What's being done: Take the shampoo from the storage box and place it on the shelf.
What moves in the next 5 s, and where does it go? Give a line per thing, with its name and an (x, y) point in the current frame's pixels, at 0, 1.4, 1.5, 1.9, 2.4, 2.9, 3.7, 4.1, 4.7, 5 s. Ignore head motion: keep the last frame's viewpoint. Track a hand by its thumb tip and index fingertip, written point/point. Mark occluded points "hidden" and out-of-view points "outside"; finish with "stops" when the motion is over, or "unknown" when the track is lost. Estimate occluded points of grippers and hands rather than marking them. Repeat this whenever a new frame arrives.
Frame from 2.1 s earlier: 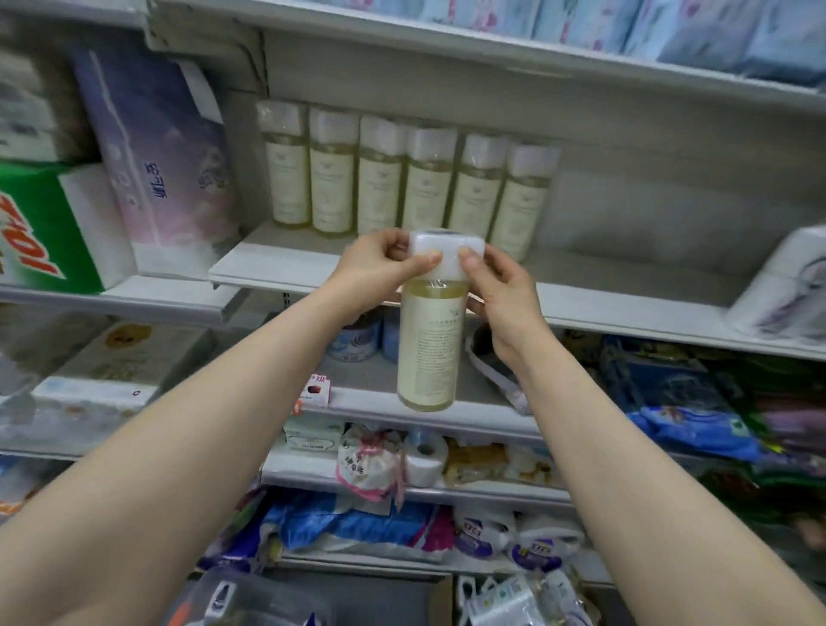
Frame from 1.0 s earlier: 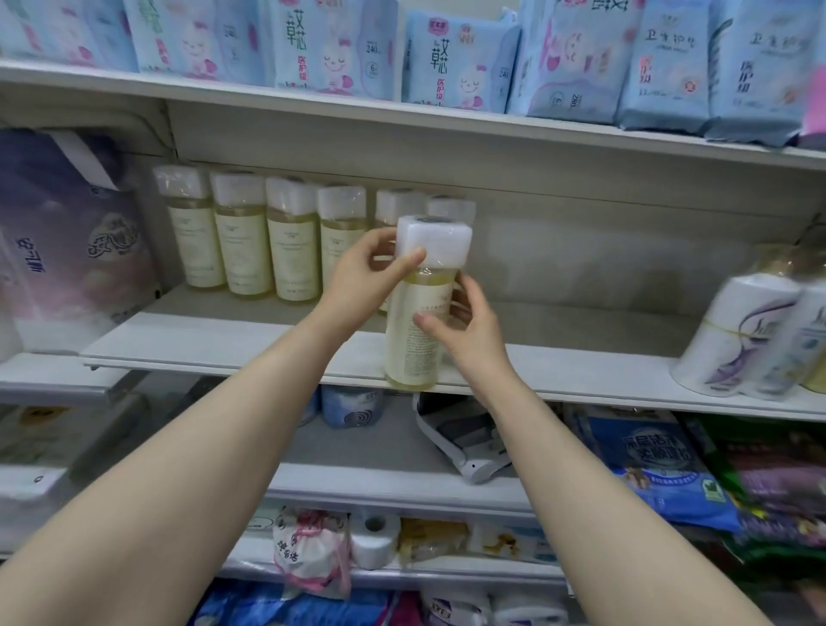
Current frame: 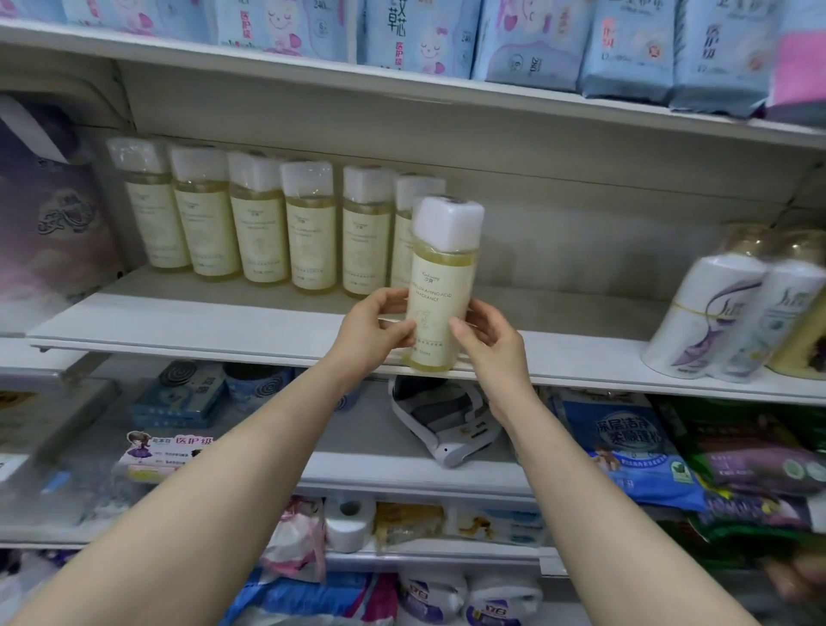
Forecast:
pale shampoo bottle with white cap: (439, 284) (467, 251) stops
left hand: (410, 323)/(408, 296) (446, 307)/(441, 273) (450, 308)/(443, 272) (451, 301)/(443, 269) (393, 300)/(398, 276) (184, 340)/(196, 323) outside outside outside outside
right hand: (451, 323)/(463, 299) (467, 289)/(472, 271) (468, 289)/(470, 272) (468, 287)/(473, 275) (422, 306)/(430, 285) (241, 345)/(232, 321) outside outside outside outside

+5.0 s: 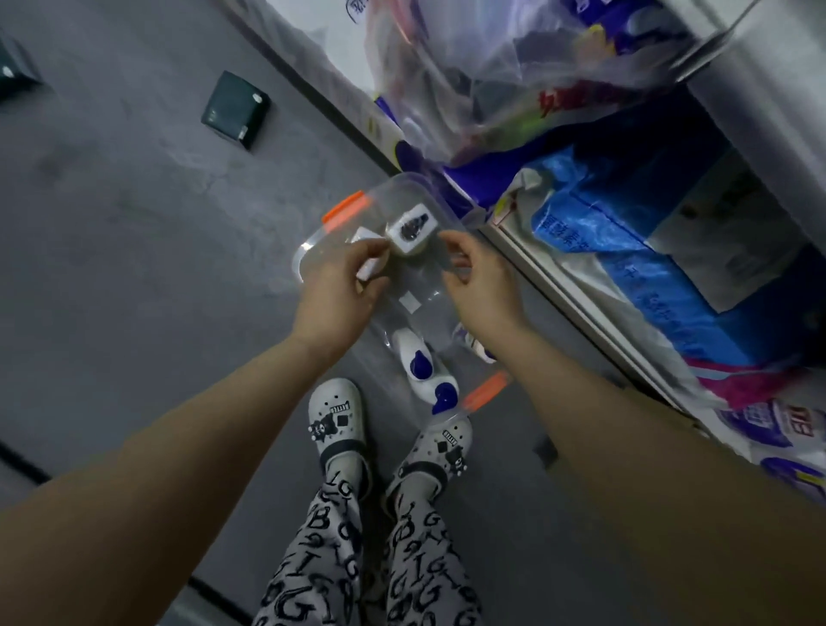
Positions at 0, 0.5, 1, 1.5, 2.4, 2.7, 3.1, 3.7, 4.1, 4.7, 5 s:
pale shampoo bottle with white cap: (412, 231) (408, 234) (417, 260) (438, 298) hidden hidden hidden hidden hidden hidden hidden
left hand: (382, 281)/(386, 248) (400, 264)/(391, 224) (409, 273)/(400, 245) (447, 317)/(432, 275) unknown
right hand: (450, 273)/(438, 237) (420, 256)/(415, 206) (423, 272)/(426, 245) (443, 311)/(458, 282) unknown

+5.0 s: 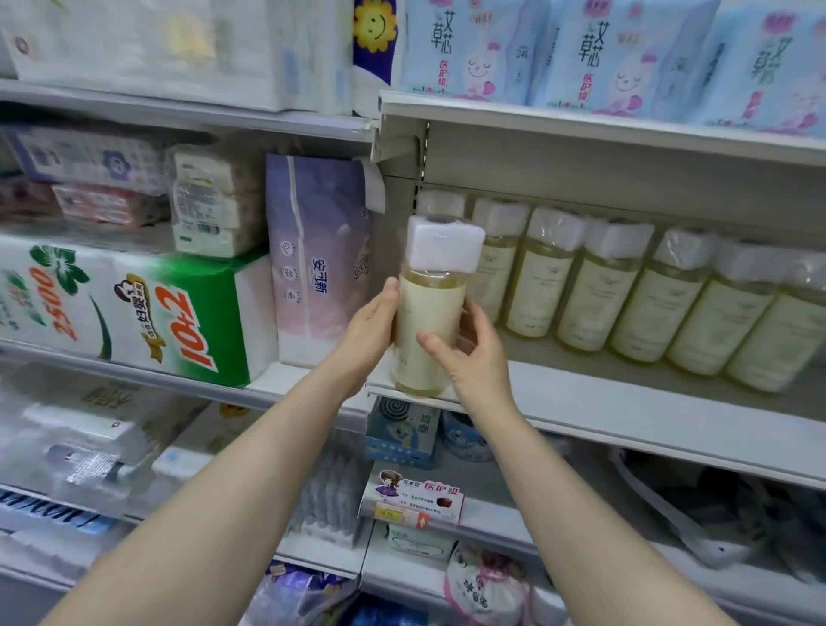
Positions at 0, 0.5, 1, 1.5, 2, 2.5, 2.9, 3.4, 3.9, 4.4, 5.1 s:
pale shampoo bottle with white cap: (432, 307) (420, 303) (422, 297) (431, 279) stops
left hand: (398, 278)/(426, 289) (385, 344)/(386, 303) (390, 339)/(390, 297) (399, 325)/(403, 288) (411, 315)/(406, 278) (403, 335)/(406, 303) (366, 380)/(377, 355) (277, 557)/(286, 525) outside outside outside
right hand: (418, 335)/(452, 300) (441, 334)/(445, 306) (413, 339)/(446, 312) (424, 313)/(450, 294) (426, 304)/(450, 287) (433, 326)/(450, 304) (413, 380)/(405, 356) (329, 561)/(316, 548) outside outside outside

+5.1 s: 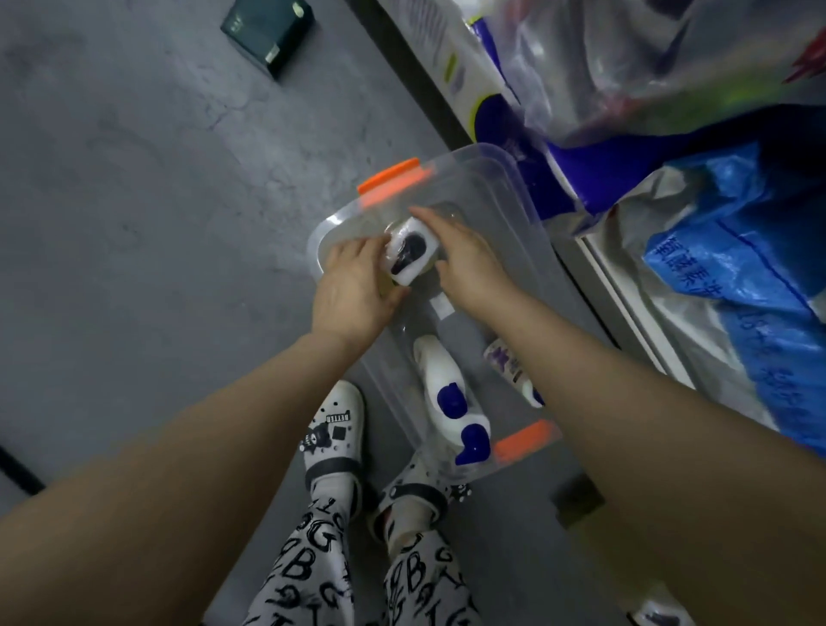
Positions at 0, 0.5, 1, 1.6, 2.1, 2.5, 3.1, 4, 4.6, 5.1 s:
pale shampoo bottle with white cap: (410, 253) (432, 265) (504, 310) hidden hidden hidden hidden hidden hidden hidden
left hand: (406, 281)/(391, 241) (413, 289)/(410, 254) (488, 349)/(477, 273) unknown
right hand: (444, 269)/(418, 215) (445, 287)/(449, 248) (519, 333)/(534, 277) unknown

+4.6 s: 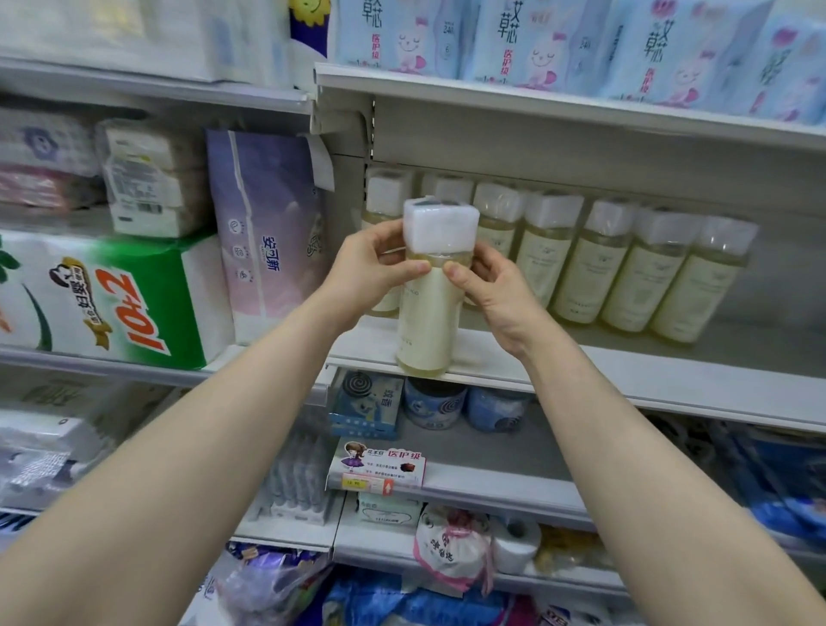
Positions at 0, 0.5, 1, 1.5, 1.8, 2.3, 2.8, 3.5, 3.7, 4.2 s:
pale shampoo bottle with white cap: (432, 288) (432, 288) (432, 283) (430, 278) (433, 267) (438, 257) stops
left hand: (424, 270)/(418, 228) (417, 315)/(411, 272) (402, 332)/(402, 291) (410, 324)/(400, 298) (413, 323)/(404, 287) (423, 318)/(409, 281) (429, 317)/(414, 280) (390, 355)/(395, 332) (346, 402)/(355, 382) (245, 568)/(252, 544)
right hand: (444, 270)/(450, 245) (430, 322)/(458, 289) (454, 319)/(458, 295) (431, 324)/(456, 300) (432, 309)/(453, 291) (439, 296)/(456, 278) (445, 294)/(456, 277) (417, 343)/(419, 322) (376, 393)/(372, 371) (299, 565)/(288, 543)

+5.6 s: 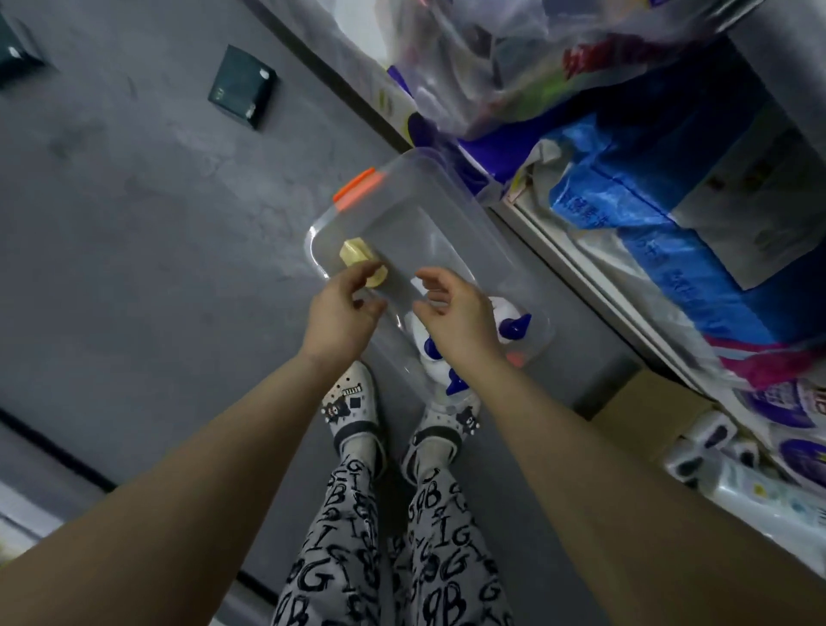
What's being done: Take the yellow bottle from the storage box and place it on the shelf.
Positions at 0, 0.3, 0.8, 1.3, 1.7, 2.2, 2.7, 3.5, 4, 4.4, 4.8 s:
yellow pump bottle: (364, 262) (364, 262) (370, 256) (396, 272) (423, 276) (530, 311) hidden hidden hidden hidden hidden
left hand: (378, 300)/(375, 261) (358, 277)/(336, 234) (368, 270)/(351, 230) (378, 273)/(386, 238) (423, 252)/(419, 227) (567, 227)/(537, 212) unknown
right hand: (419, 305)/(417, 275) (378, 287)/(386, 258) (365, 275)/(375, 254) (400, 280)/(412, 251) (448, 259)/(453, 224) (598, 283)/(576, 231) unknown

